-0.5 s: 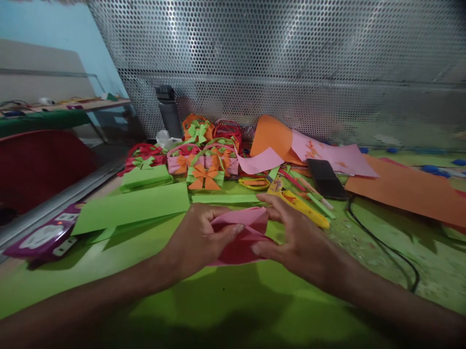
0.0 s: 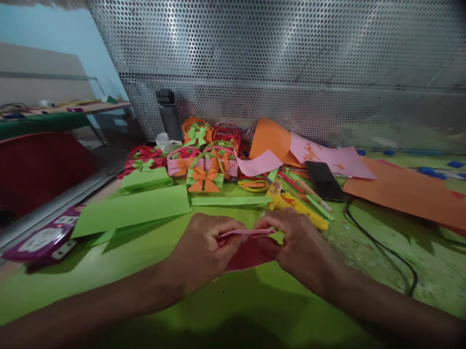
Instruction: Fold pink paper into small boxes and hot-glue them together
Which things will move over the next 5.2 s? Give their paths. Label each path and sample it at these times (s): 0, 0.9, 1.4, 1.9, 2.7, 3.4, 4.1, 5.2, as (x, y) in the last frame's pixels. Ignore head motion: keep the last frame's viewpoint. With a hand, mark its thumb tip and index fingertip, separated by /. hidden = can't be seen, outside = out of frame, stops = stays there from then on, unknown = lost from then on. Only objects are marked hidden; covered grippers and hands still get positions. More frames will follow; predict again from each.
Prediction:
folded pink paper box: (248, 247) (245, 246) (242, 244) (244, 237) (246, 232) (247, 233) (242, 219) (241, 216)
left hand: (239, 235)/(248, 241) (240, 234)/(248, 242) (242, 234)/(245, 241) (237, 232)/(240, 236) (226, 258)/(251, 210) (233, 233)/(241, 222) (229, 220)/(228, 222) (232, 216)/(233, 207)
right hand: (266, 238)/(257, 240) (265, 238)/(268, 251) (263, 234)/(275, 243) (265, 227)/(274, 238) (267, 224)/(279, 231) (265, 225)/(269, 236) (255, 230)/(255, 223) (260, 218)/(258, 223)

